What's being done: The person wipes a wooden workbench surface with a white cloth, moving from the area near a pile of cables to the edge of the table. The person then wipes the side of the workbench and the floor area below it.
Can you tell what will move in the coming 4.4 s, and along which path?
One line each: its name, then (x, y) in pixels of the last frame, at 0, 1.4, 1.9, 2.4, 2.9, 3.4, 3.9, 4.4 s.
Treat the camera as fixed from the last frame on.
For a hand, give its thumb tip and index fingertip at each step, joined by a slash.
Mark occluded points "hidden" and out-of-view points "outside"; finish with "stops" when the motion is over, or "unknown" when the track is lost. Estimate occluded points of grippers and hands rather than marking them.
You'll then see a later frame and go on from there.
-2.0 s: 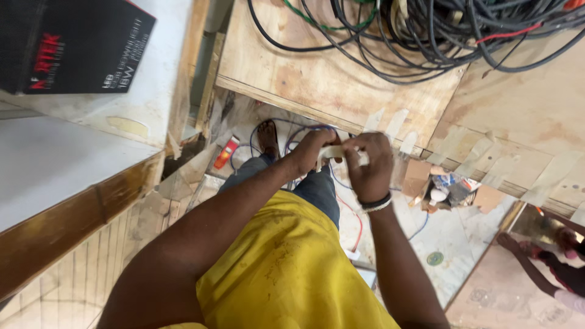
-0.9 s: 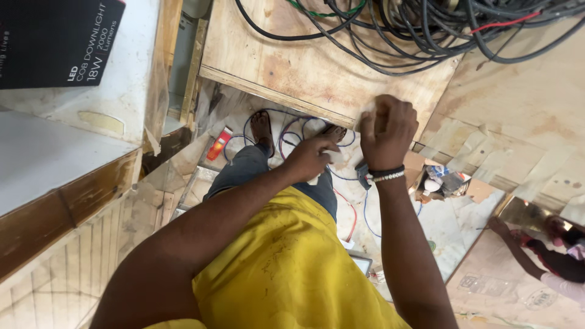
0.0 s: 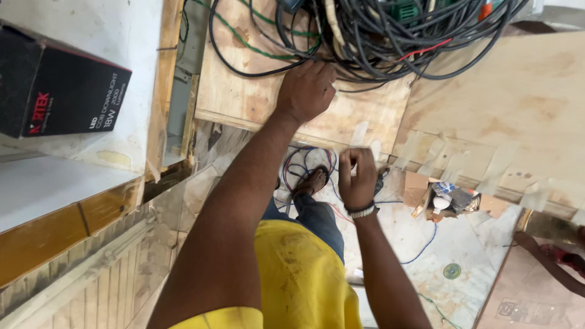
bunch of masking tape strips: hidden hidden hidden hidden (327, 191) (324, 186) (322, 181) (308, 178)
masking tape strip: (358, 134) (358, 134) (359, 136) (348, 144) (336, 168) (333, 162) (331, 157) (330, 158)
left hand: (330, 86)/(328, 79) (322, 81)/(321, 77) (324, 77)/(324, 73) (319, 79)/(318, 76) (318, 79)/(317, 76) (313, 75)/(312, 73) (315, 71)/(315, 70) (319, 72)/(319, 71)
right hand: (343, 154)/(346, 158) (366, 142)/(373, 133) (361, 119)/(367, 120) (351, 162)/(362, 152) (337, 181)/(337, 183) (326, 161)/(325, 161) (335, 164)/(335, 168) (332, 163)/(325, 154)

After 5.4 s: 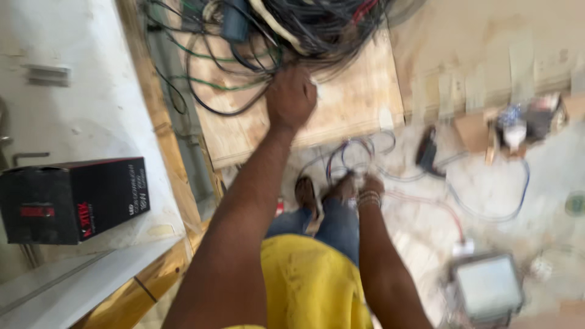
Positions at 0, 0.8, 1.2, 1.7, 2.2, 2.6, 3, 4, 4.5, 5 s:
bunch of masking tape strips: hidden hidden hidden hidden hidden (398, 178) (381, 182) (380, 184) (379, 185) hidden
short masking tape strip: (386, 119) (386, 119) (391, 133) (391, 140) (391, 146) (391, 150) hidden hidden hidden hidden
right hand: (358, 175)/(365, 172) (394, 165)/(397, 159) (391, 140)/(393, 125) (387, 122)/(392, 124) (399, 162)/(401, 166) (421, 151)/(399, 153) (390, 142)/(379, 146) (379, 146)/(374, 148) (390, 171)/(390, 164) (419, 130)/(426, 121)

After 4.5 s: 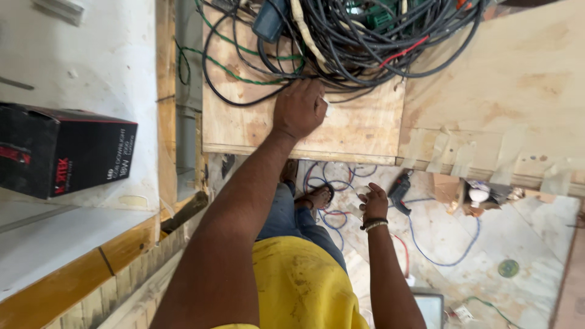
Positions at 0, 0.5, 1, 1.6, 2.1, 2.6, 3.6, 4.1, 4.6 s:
bunch of masking tape strips: (358, 201) hidden hidden hidden (385, 201) (388, 205) (415, 196) hidden hidden
masking tape strip: (413, 148) (413, 148) hidden hidden (396, 176) (405, 175) hidden hidden hidden
left hand: (318, 98)/(317, 95) (309, 102)/(308, 101) (312, 103)/(311, 102) (310, 101)/(309, 100) (309, 99)/(308, 99) (311, 99)/(310, 100) (307, 98)/(307, 98) (301, 98)/(300, 98) (301, 97)/(301, 96)
right hand: (370, 190)/(370, 183) (411, 166)/(417, 158) (412, 136)/(412, 134) (395, 152)/(399, 153) (399, 184)/(395, 198) (407, 188)/(409, 202) (452, 158)/(447, 145) (428, 132)/(429, 131) (430, 116)/(436, 120)

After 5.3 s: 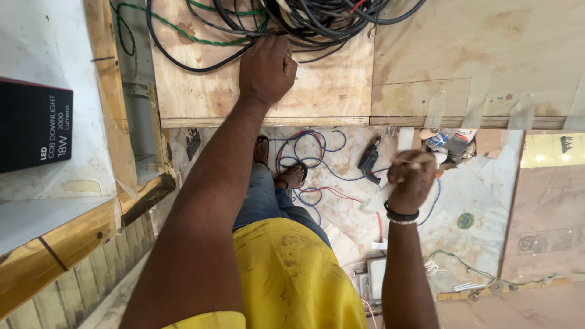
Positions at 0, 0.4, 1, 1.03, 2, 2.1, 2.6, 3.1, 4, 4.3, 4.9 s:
bunch of masking tape strips: (379, 196) (387, 184) (392, 192) (391, 196) (388, 174) (387, 177) (400, 150) (406, 164) hidden hidden hidden
masking tape strip: (435, 110) (435, 110) (435, 110) (435, 110) (420, 131) (425, 142) hidden hidden hidden hidden hidden
long masking tape strip: (477, 101) (477, 101) (477, 101) (477, 101) (477, 101) (477, 101) (477, 101) (477, 101) hidden hidden (462, 100)
left hand: (287, 56)/(285, 55) (286, 56)/(285, 55) (287, 55)/(285, 54) (287, 54)/(284, 53) (282, 50)/(280, 51) (280, 50)/(280, 48) (283, 49)/(282, 48) (284, 49)/(283, 48) (278, 44)/(276, 42) stops
right hand: (418, 161)/(411, 165) (416, 156)/(413, 156) (410, 146)/(410, 150) (414, 143)/(417, 144) (431, 138)/(428, 144) (443, 149)/(438, 149) (442, 139)/(442, 142) (437, 153)/(433, 152) (497, 70)/(491, 64) (483, 67)/(485, 73) (482, 83)/(482, 85)

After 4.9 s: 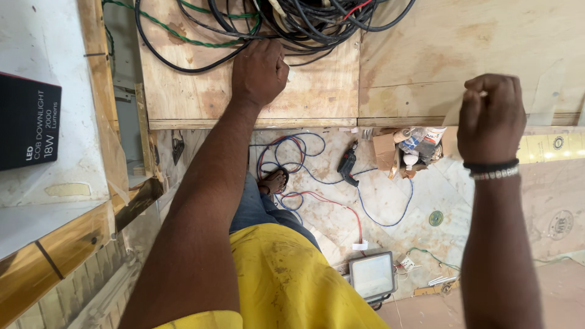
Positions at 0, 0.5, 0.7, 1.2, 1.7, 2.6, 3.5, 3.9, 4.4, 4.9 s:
crumpled masking tape wad: hidden (289, 71) (289, 71) (291, 71) (287, 68) hidden (341, 90) (342, 86) (341, 82) (341, 76)
bunch of masking tape strips: hidden (412, 199) (406, 186) (391, 178) (432, 204) hidden hidden hidden (424, 197) (415, 162)
long masking tape strip: (454, 111) (449, 146) (434, 145) (415, 150) hidden hidden hidden hidden hidden hidden
masking tape strip: (506, 120) (506, 120) (506, 120) (506, 120) (506, 120) hidden hidden hidden (479, 151) hidden
left hand: (279, 60)/(276, 58) (281, 58)/(279, 58) (279, 57)/(278, 58) (282, 58)/(280, 58) (278, 55)/(276, 56) (276, 59)/(271, 53) (339, 81)/(335, 77) (340, 76)/(336, 71) (339, 72)/(336, 69) (340, 68)/(337, 63)
right hand: (472, 96)/(471, 98) (465, 176)/(462, 176) (446, 163)/(442, 162) (422, 167)/(418, 163) (507, 170)/(498, 174) (484, 110)/(488, 97) (477, 115)/(477, 120) (472, 116)/(470, 122) (485, 181)/(485, 181) (441, 159)/(436, 153)

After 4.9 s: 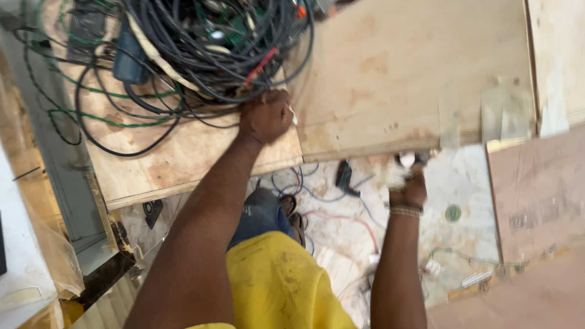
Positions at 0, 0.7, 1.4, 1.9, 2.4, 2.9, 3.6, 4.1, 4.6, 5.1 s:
crumpled masking tape wad: (292, 115) (289, 119) (288, 121) (290, 114) (290, 111) (285, 106) (282, 111) (281, 112) (279, 114) (274, 113)
bunch of masking tape strips: (397, 175) hidden hidden (423, 223) (411, 188) (474, 198) (454, 212) (443, 220) (385, 189) (418, 202)
long masking tape strip: (449, 117) hidden hidden (458, 169) (419, 160) hidden hidden hidden hidden hidden
wide masking tape piece: (504, 111) (504, 111) (504, 111) (504, 111) (504, 111) (504, 111) (474, 112) (493, 160) stops
left hand: (289, 109)/(286, 105) (284, 109)/(280, 106) (282, 110)/(280, 109) (284, 105)/(281, 103) (284, 103)/(281, 102) (280, 97)/(277, 95) (276, 102)/(273, 100) (275, 103)/(272, 102) (275, 106)/(272, 103) (268, 104)/(265, 102)
right hand: (420, 168)/(414, 162) (452, 91)/(450, 89) (442, 103)/(445, 108) (499, 201)/(494, 198) (442, 171)/(437, 171) (513, 151)/(527, 137) (488, 101)/(489, 104) (527, 194)/(519, 192) (410, 184)/(407, 181) (489, 169)/(485, 165)

